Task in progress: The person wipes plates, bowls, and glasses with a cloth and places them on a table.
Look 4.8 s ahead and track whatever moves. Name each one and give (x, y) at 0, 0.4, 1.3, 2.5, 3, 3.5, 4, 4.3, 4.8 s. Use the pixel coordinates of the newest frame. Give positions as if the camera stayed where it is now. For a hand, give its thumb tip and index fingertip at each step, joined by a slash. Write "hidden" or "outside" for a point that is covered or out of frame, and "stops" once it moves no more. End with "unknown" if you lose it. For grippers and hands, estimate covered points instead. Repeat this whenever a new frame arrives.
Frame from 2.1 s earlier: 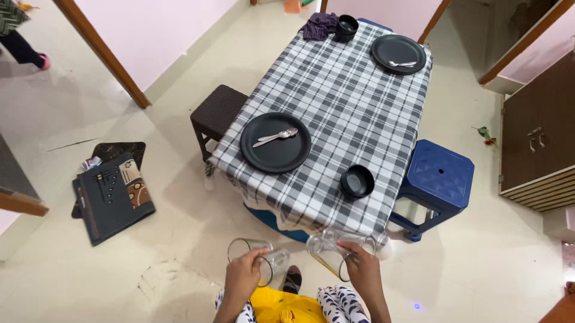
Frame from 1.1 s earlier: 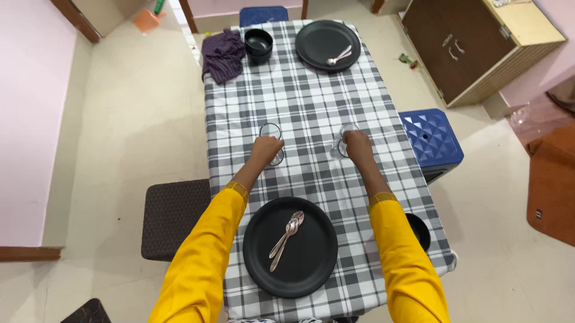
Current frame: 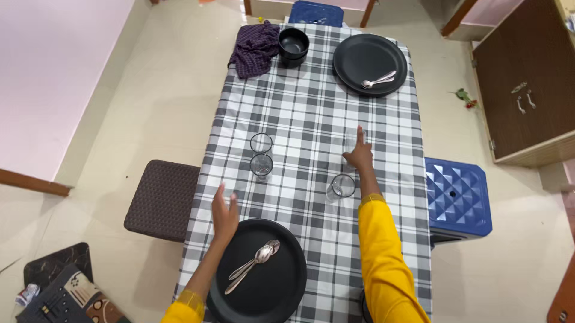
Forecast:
purple checked cloth: (255, 49) (255, 49) (255, 49) (255, 49) (255, 49) (255, 49) (255, 49) (262, 67) (259, 72)
clear drinking glass: (356, 144) (358, 153) (367, 156) stops
left hand: (234, 195)/(222, 183) (214, 240)/(208, 231) (191, 276)/(190, 260) (48, 153)/(58, 150) (34, 88)/(43, 88) (125, 52)/(133, 52) (193, 44)/(201, 47) (227, 34)/(235, 38) (278, 46)/(285, 56)
right hand: (342, 155)/(362, 122) (342, 163)/(364, 151) (208, 274)/(210, 267) (111, 145)/(123, 138) (75, 100)/(86, 97) (165, 74)/(186, 71) (234, 67)/(256, 70) (251, 71)/(273, 79) (259, 91)/(258, 97)

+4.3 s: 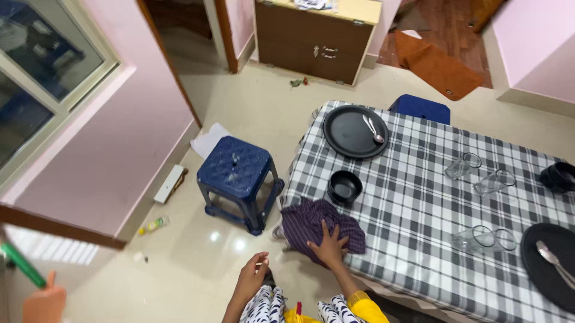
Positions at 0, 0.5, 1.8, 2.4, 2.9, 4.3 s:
purple checked cloth: (322, 229) (333, 234) (396, 246) (393, 247) (384, 253) (384, 253)
pair of steel spoons: (373, 129) (373, 129) (373, 129) (389, 115) (405, 131) (405, 133)
small black bowl: (561, 177) (561, 177) (561, 177) (561, 177) (561, 177) (557, 161)
left hand: (269, 261)/(268, 254) (299, 203)/(300, 201) (350, 125)/(331, 121) (383, 138)/(382, 130) (383, 148)/(385, 144) (349, 166)/(348, 154)
right hand: (309, 244)/(325, 221) (354, 238)/(362, 241) (409, 237)/(422, 233) (407, 235)/(421, 231) (507, 266)/(507, 269) (541, 176)/(552, 167)

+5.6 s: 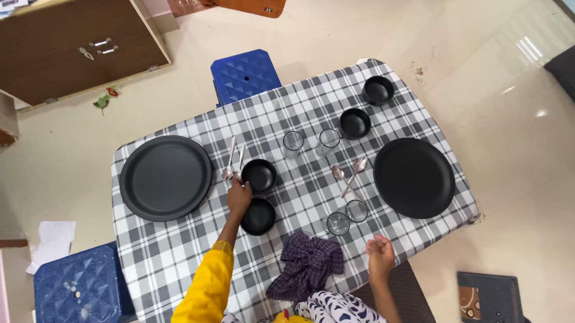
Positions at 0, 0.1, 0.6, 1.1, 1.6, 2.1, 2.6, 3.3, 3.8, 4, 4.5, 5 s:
black plate: (166, 178) (166, 178) (171, 175) (171, 180) (167, 244) (216, 316) outside outside outside outside outside outside
purple checked cloth: (306, 265) (306, 265) (314, 256) (319, 246) (319, 246) (217, 285) (218, 275) outside (213, 285) (214, 290) (242, 282) (307, 251)
small black bowl: (259, 176) (265, 174) (276, 178) stops
left hand: (246, 178)/(239, 178) (249, 177)/(243, 178) (187, 190)/(182, 210) (178, 204)/(172, 207) (176, 260)/(175, 260) outside/(200, 304) outside outside outside outside outside/(190, 306) outside/(126, 316)
right hand: (374, 237)/(377, 232) (363, 247)/(364, 243) (306, 281)/(308, 250) (306, 264)/(315, 240) (317, 250)/(326, 236) outside outside outside outside outside outside/(244, 319) (291, 286)/(284, 269)

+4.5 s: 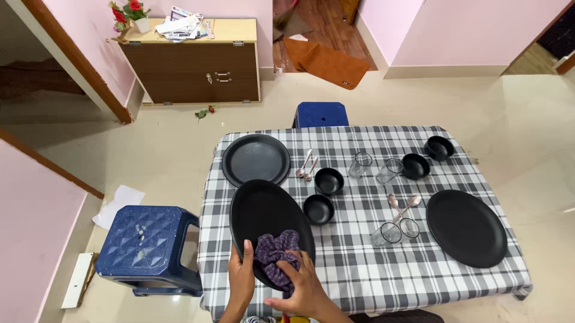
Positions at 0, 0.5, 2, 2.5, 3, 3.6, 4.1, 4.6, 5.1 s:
black plate: (271, 230) (295, 235) (259, 252) (262, 253) (262, 254) (263, 233) (246, 238) (230, 240) (253, 281)
purple checked cloth: (278, 255) (343, 244) (276, 221) (296, 261) (296, 231) (254, 248) (268, 263) (317, 267) (303, 292)
left hand: (248, 242)/(248, 234) (233, 224)/(216, 211) (244, 259)/(247, 248) (244, 278)/(250, 266) (237, 272)/(245, 259) (222, 262)/(230, 259) (217, 281)/(227, 264) (155, 245)/(169, 236) (205, 263)/(223, 261)
right hand: (275, 293)/(282, 263) (330, 244)/(326, 233) (267, 243)/(271, 225) (296, 255)/(296, 249) (289, 232)/(295, 220) (232, 277)/(239, 259) (257, 272)/(274, 257) (313, 261)/(322, 244) (317, 320)/(309, 300)

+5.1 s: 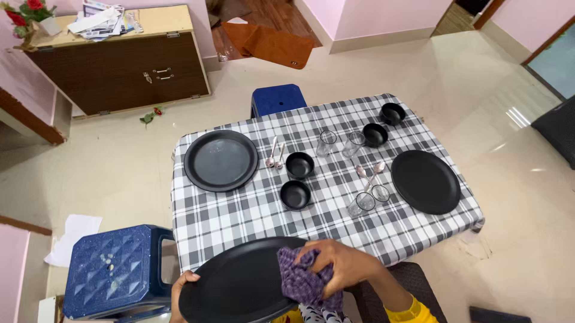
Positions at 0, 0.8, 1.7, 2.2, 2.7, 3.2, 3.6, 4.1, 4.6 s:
black plate: (250, 280) (265, 245) (262, 268) (247, 276) (234, 268) (224, 260) (275, 267) (288, 229) (287, 251)
purple checked cloth: (306, 276) (281, 251) (269, 206) (227, 243) (224, 275) (244, 267) (274, 202) (284, 232) (338, 211)
left hand: (196, 276)/(214, 269) (229, 263)/(243, 256) (231, 279)/(233, 258) (212, 291)/(221, 277) (199, 294)/(204, 277) (203, 283)/(211, 273) (253, 282)/(246, 262) (284, 255)/(267, 240) (245, 273)/(243, 263)
right hand: (325, 298)/(313, 282) (262, 297)/(257, 275) (255, 222)/(256, 205) (221, 264)/(218, 243) (210, 301)/(208, 281) (237, 288)/(243, 268) (260, 223)/(259, 209) (284, 257)/(278, 243) (329, 210)/(320, 195)

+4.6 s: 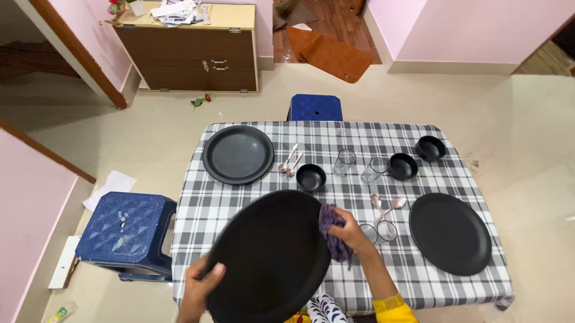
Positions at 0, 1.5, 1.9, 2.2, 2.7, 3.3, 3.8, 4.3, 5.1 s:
black plate: (270, 257) (228, 243) (241, 279) (225, 242) (228, 244) (240, 249) (240, 211) (244, 249) (258, 269)
purple checked cloth: (335, 232) (274, 222) (251, 226) (277, 212) (271, 218) (260, 212) (293, 251) (294, 249) (248, 247)
left hand: (222, 265)/(225, 255) (201, 276)/(215, 277) (222, 283)/(227, 271) (202, 280)/(209, 264) (209, 264)/(218, 247) (215, 262)/(227, 246) (178, 229)/(190, 241) (183, 233)/(215, 232) (212, 257)/(228, 248)
right hand: (325, 228)/(322, 211) (269, 231)/(275, 213) (236, 245)/(240, 222) (275, 215)/(280, 205) (257, 228)/(271, 214) (251, 232)/(257, 212) (305, 223)/(300, 212) (289, 291)/(278, 274) (228, 276)/(228, 257)

